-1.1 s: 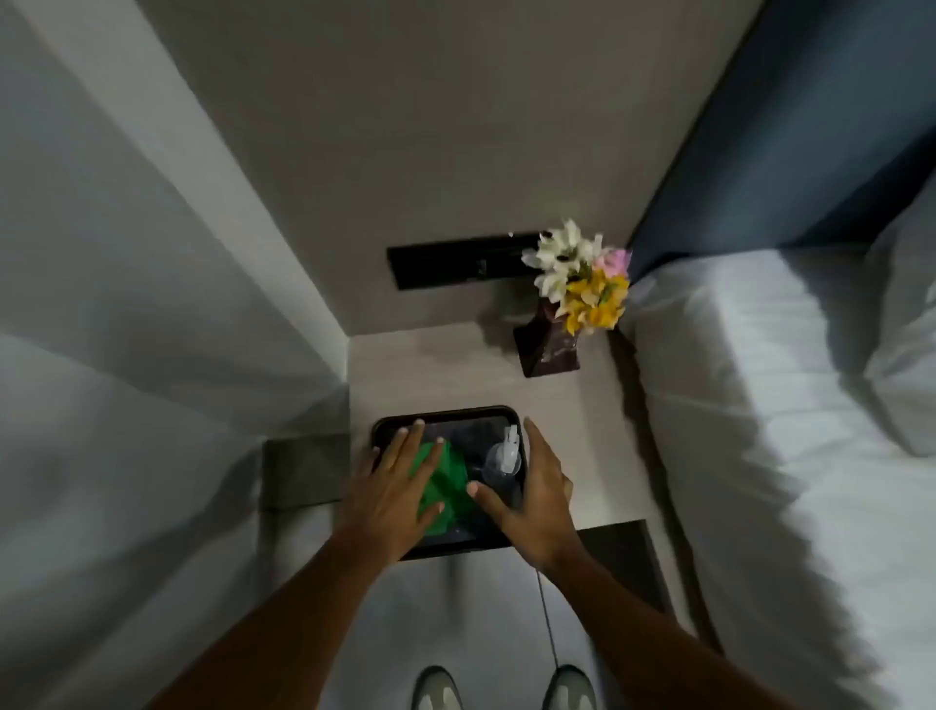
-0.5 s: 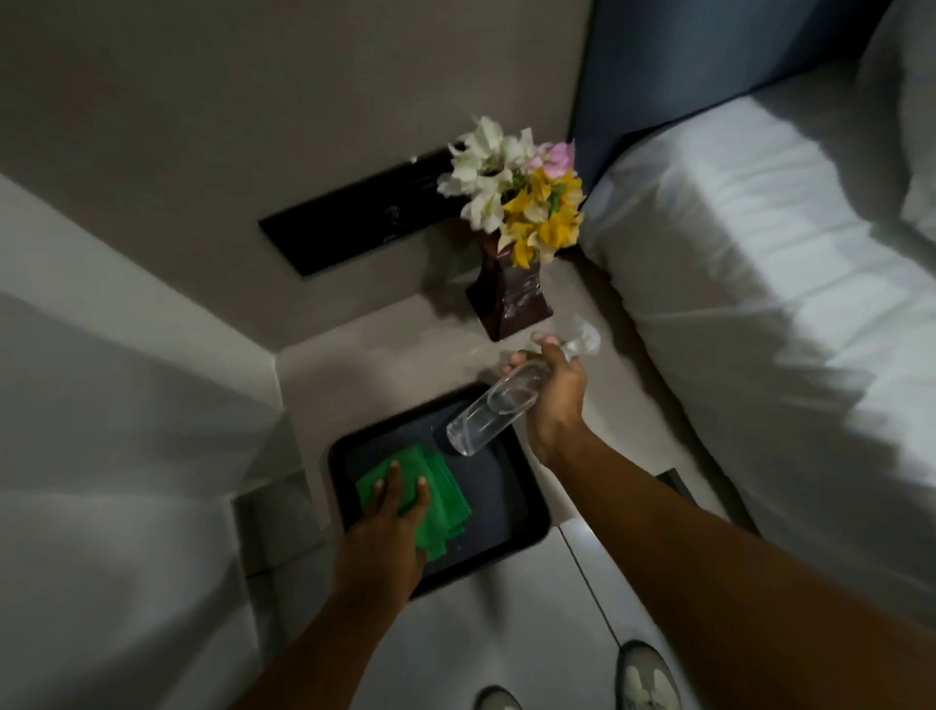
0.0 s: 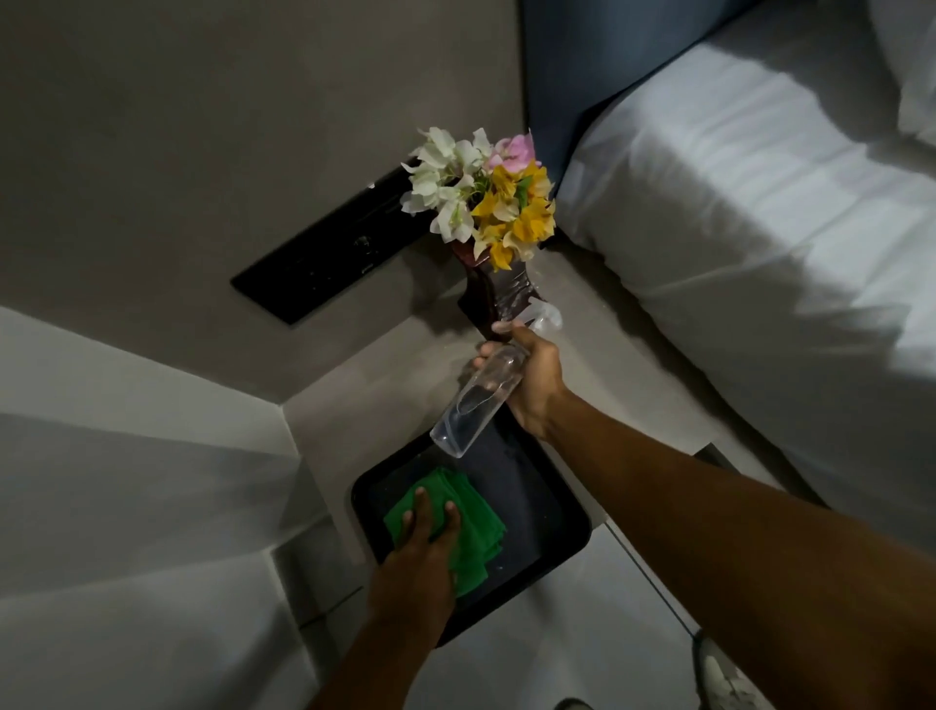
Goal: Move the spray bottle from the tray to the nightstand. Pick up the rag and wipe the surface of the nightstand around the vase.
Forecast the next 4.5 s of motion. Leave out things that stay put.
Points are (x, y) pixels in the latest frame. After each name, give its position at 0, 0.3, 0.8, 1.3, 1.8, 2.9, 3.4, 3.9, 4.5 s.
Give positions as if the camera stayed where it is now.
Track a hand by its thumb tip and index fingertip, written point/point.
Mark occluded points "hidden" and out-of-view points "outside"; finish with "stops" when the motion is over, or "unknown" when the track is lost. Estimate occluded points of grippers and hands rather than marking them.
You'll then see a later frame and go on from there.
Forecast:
clear spray bottle: (488, 388) (459, 390) (361, 367) (373, 376) stops
green rag: (450, 527) (450, 527) (450, 527) (450, 527) (435, 524) (554, 328) (509, 304) (513, 296) (501, 311)
left hand: (453, 562)/(456, 490) (453, 574)/(455, 491) (463, 594)/(452, 496) (475, 598)/(450, 499) (443, 586)/(416, 504) (505, 251)/(503, 155) (520, 259)/(531, 152) (508, 279)/(524, 171) (509, 282)/(523, 169)
right hand: (507, 331)/(494, 334) (461, 344)/(467, 329) (346, 381)/(346, 338) (362, 402)/(392, 331) (450, 588)/(421, 507) (554, 348)/(575, 317) (490, 338)/(537, 293) (479, 319)/(533, 286) (448, 310)/(512, 291)

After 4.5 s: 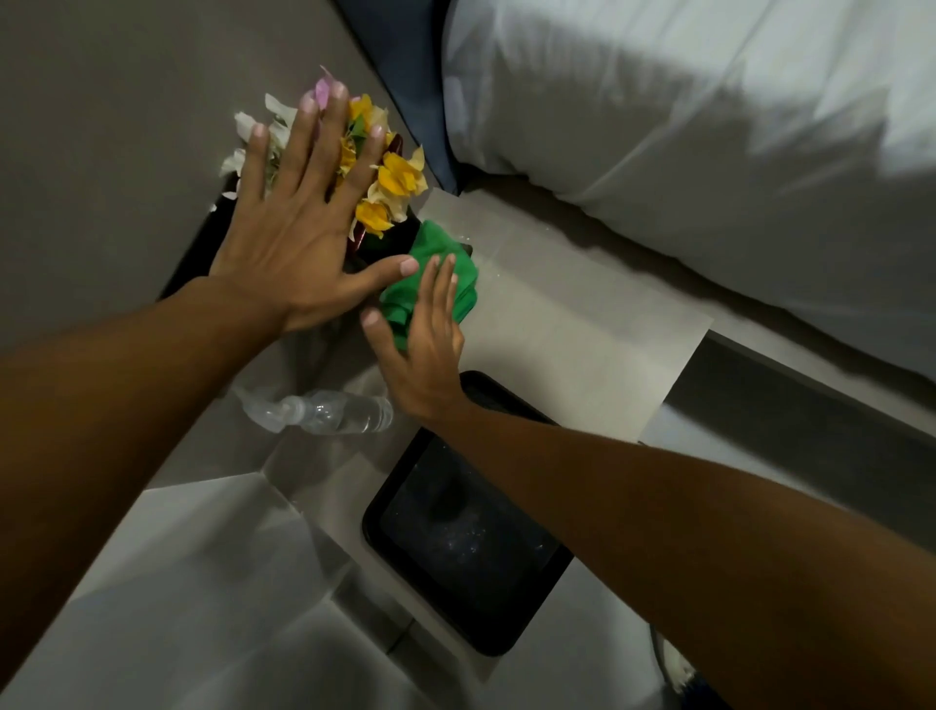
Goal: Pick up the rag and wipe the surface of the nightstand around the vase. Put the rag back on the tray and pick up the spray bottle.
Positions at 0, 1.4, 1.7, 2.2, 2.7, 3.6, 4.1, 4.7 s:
green rag: (431, 284) (427, 287) (454, 248) (458, 246) (427, 290) (441, 261) (441, 431) (468, 527)
left hand: (413, 254)/(370, 113) (417, 252)/(374, 119) (417, 250)/(372, 119) (416, 245)/(371, 117) (420, 246)/(367, 112) (399, 250)/(304, 133) (418, 326)/(307, 220) (442, 596)/(380, 546)
right hand: (368, 310)/(433, 258) (362, 314)/(427, 260) (386, 265)/(448, 227) (399, 253)/(452, 217) (415, 326)/(432, 264) (425, 308)/(446, 232) (485, 484)/(415, 433) (494, 626)/(438, 513)

